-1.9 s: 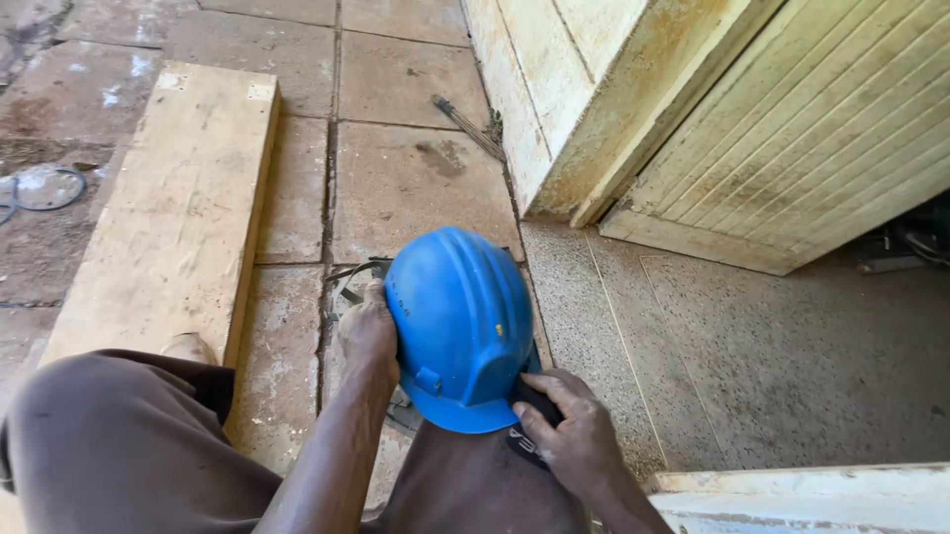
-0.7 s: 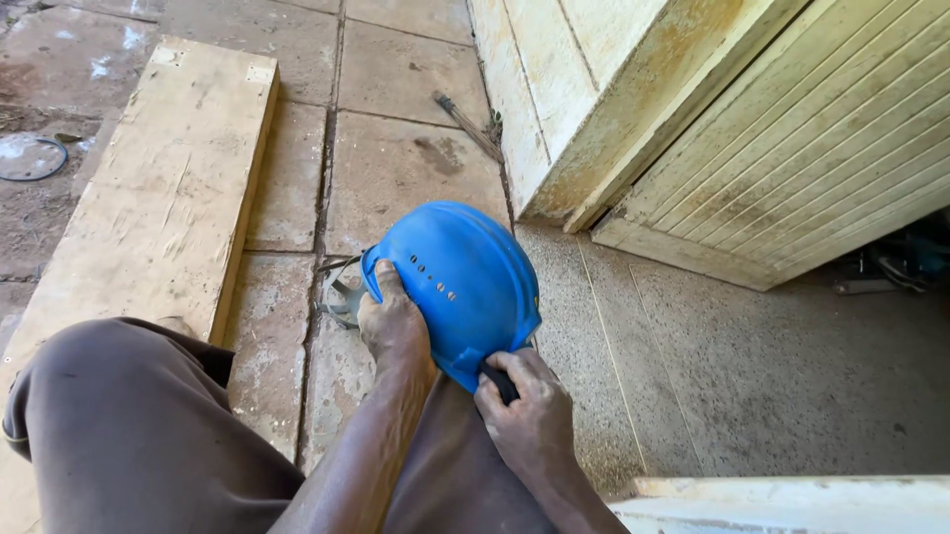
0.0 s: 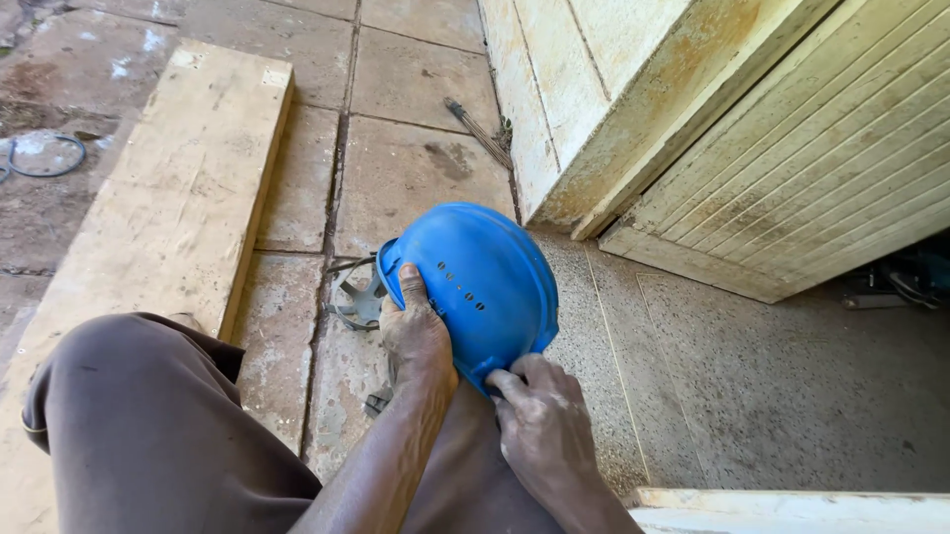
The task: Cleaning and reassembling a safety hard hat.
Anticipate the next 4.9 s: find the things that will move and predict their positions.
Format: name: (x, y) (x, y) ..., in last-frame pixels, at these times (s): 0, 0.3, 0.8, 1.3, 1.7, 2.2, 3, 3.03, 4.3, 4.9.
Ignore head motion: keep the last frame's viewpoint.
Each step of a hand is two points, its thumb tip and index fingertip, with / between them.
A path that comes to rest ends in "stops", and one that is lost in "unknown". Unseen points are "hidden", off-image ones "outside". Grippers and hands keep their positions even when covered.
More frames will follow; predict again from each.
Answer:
blue hard hat shell: (472, 292) (469, 274) (470, 280) (461, 280) (461, 286) (466, 304) (487, 326) (488, 323) (477, 291) (477, 286)
black cloth with white lettering: (505, 389) (478, 369) (490, 381) (516, 390) (522, 342) (542, 325) (556, 417) (559, 411) (501, 412) (478, 411)
left hand: (401, 267)/(418, 276) (401, 261)/(422, 267) (404, 262)/(427, 267) (395, 260)/(418, 267) (391, 267)/(411, 277) (395, 273)/(419, 278) (414, 288)/(435, 299) (412, 288)/(433, 300) (407, 272)/(431, 272) (391, 273)/(427, 275)
right hand: (498, 395)/(495, 374) (467, 379)/(457, 361) (477, 387)/(484, 370) (510, 379)/(521, 368) (517, 335)/(529, 327) (532, 305)/(547, 302) (543, 395)/(553, 384) (546, 392)/(553, 384) (486, 406)/(489, 377) (476, 386)/(477, 363)

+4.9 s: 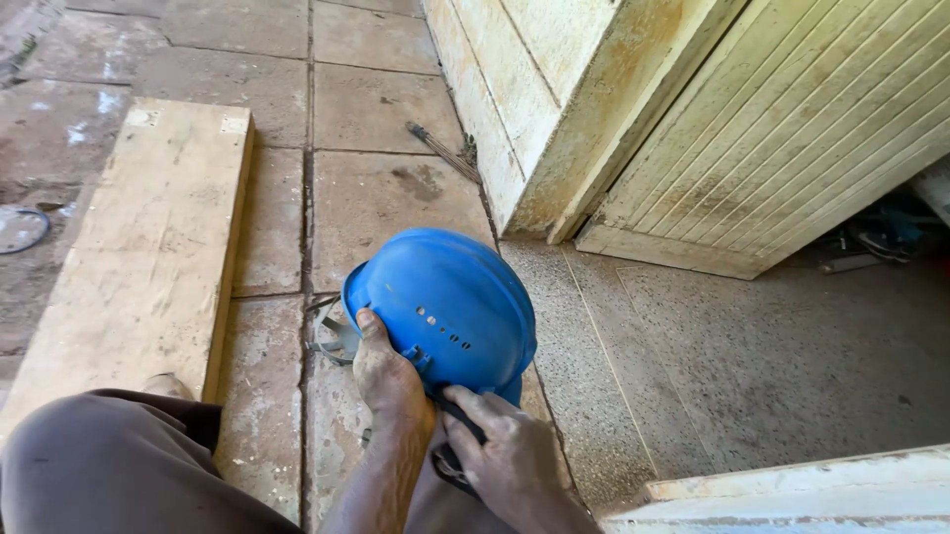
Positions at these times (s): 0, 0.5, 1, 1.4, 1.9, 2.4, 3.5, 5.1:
blue hard hat shell: (442, 314) (439, 309) (432, 326) (426, 314) (432, 321) (448, 326) (478, 334) (517, 350)
black cloth with white lettering: (457, 439) (446, 435) (437, 436) (432, 425) (435, 433) (490, 417) (537, 429) (435, 309)
left hand: (356, 314)/(394, 309) (350, 314)/(391, 309) (329, 321)/(366, 308) (318, 329)/(364, 321) (320, 339)/(366, 334) (344, 344)/(385, 336) (434, 343)/(461, 348) (377, 379)/(398, 381)
right hand: (451, 414)/(452, 391) (443, 409)/(452, 395) (435, 418)/(442, 403) (430, 390)/(428, 382) (436, 397)/(441, 386) (483, 397)/(477, 383) (537, 399)/(535, 388) (426, 320)/(449, 280)

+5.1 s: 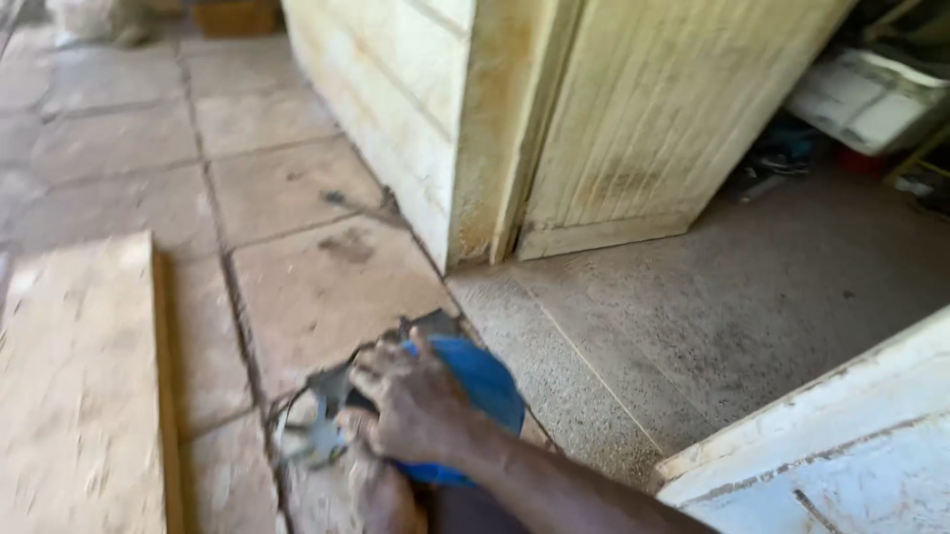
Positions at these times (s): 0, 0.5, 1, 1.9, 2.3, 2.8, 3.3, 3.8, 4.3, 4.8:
blue hard hat shell: (460, 403) (438, 403) (456, 406) (323, 519) (353, 492) (321, 527) outside outside (341, 528) (350, 522)
black cloth with white lettering: (361, 398) (528, 389) (549, 343) (356, 481) outside (376, 489) outside outside outside outside
right hand: (351, 415)/(369, 361) (539, 380)/(529, 378) (543, 345)/(539, 328) (411, 430)/(368, 402) outside (419, 468)/(420, 450) outside outside/(339, 517) outside outside

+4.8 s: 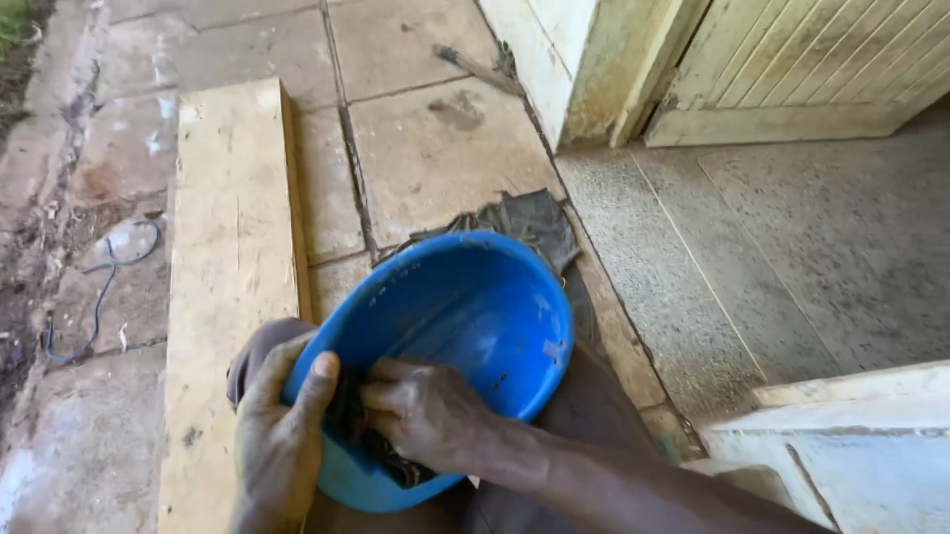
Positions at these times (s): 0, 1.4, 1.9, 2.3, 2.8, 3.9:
blue hard hat shell: (433, 363) (444, 361) (444, 340) (461, 358) (442, 342) (497, 327)
black cloth with white lettering: (364, 423) (317, 417) (282, 434) (379, 211) (448, 168) (508, 276)
left hand: (333, 368)/(335, 351) (315, 366)/(329, 349) (275, 376)/(326, 354) (344, 380)/(342, 340) (375, 381)/(347, 337) (438, 359)/(417, 274)
right hand: (363, 427)/(357, 420) (337, 446)/(344, 415) (322, 481)/(340, 441) (350, 263)/(368, 251) (432, 203)/(461, 192) (520, 335)/(532, 299)

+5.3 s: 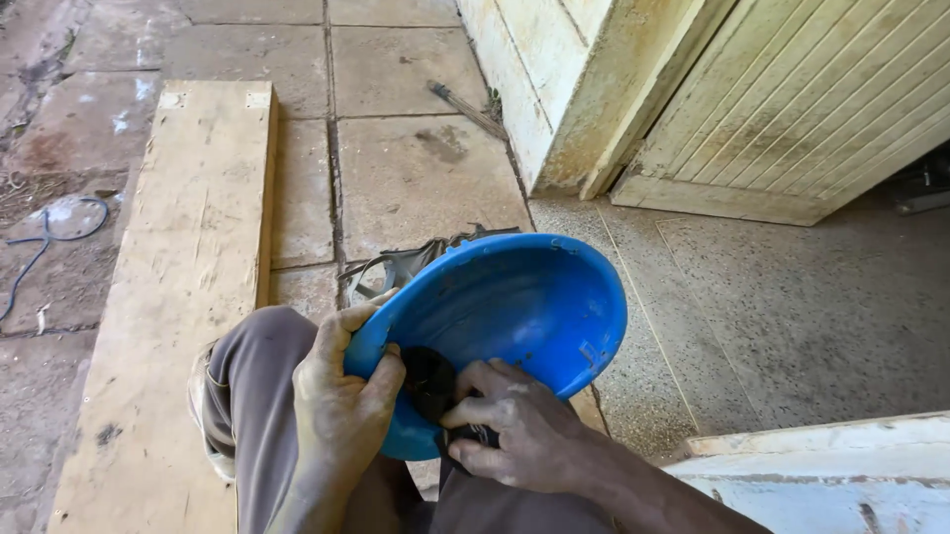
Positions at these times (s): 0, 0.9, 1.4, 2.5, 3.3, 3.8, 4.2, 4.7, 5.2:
blue hard hat shell: (487, 334) (507, 331) (511, 332) (515, 328) (523, 324) (517, 330) (498, 347) (468, 347) (443, 328)
black cloth with white lettering: (435, 389) (455, 372) (468, 391) (460, 383) (465, 372) (467, 333) (469, 306) (431, 347) (421, 316)
left hand: (394, 350)/(386, 309) (422, 360)/(411, 312) (420, 357)/(411, 306) (426, 357)/(416, 310) (434, 396)/(454, 323) (472, 347)/(494, 293) (439, 346)/(447, 270) (397, 349)/(382, 293) (361, 356)/(347, 308)
right hand: (456, 459)/(449, 430) (460, 426)/(465, 399) (472, 458)/(466, 411) (482, 443)/(473, 426) (468, 391)/(459, 356) (496, 389)/(490, 366) (466, 341)/(484, 317) (459, 362)/(466, 346) (401, 324)/(418, 288)

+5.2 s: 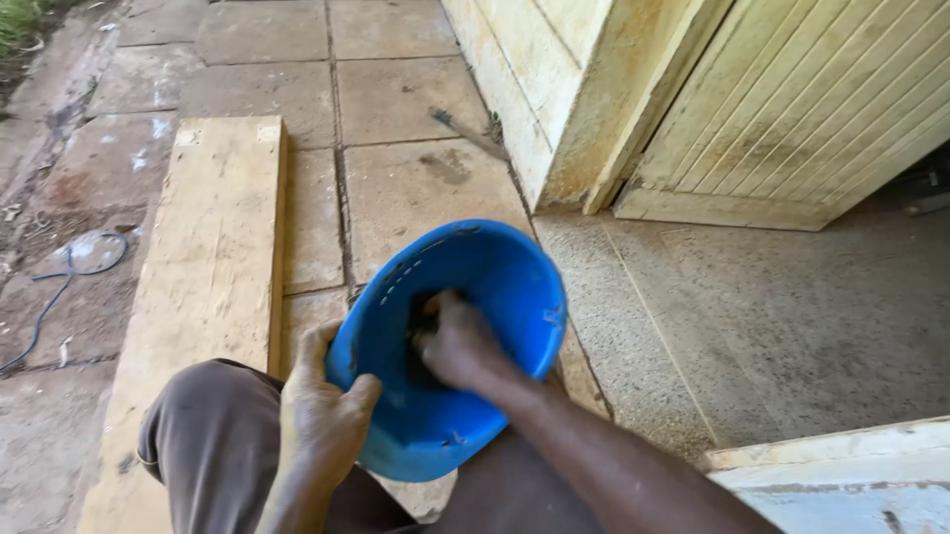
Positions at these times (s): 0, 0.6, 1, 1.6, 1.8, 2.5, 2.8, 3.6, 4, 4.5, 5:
blue hard hat shell: (445, 344) (433, 330) (451, 327) (439, 340) (442, 338) (433, 314) (394, 310) (337, 325) (340, 335) (292, 312) (430, 241)
black cloth with white lettering: (425, 334) (381, 359) (375, 318) (477, 266) (593, 285) (528, 303) (401, 294) (448, 303) (372, 242) (375, 360) (496, 255)
left hand: (367, 374)/(352, 329) (366, 366)/(350, 320) (381, 369)/(361, 316) (380, 369)/(359, 320) (382, 366)/(361, 330) (446, 418)/(449, 368) (347, 350)/(355, 331) (215, 368)/(263, 338) (256, 356)/(304, 334) (259, 304)/(267, 292) (371, 325)/(366, 331)
right hand: (406, 342)/(421, 307) (400, 323)/(407, 305) (382, 300)/(397, 283) (476, 276)/(464, 251) (612, 269)/(600, 244) (534, 278)/(537, 276) (405, 326)/(421, 287) (453, 314)/(456, 293) (368, 278)/(381, 244) (349, 360)/(366, 328) (467, 232)/(478, 237)

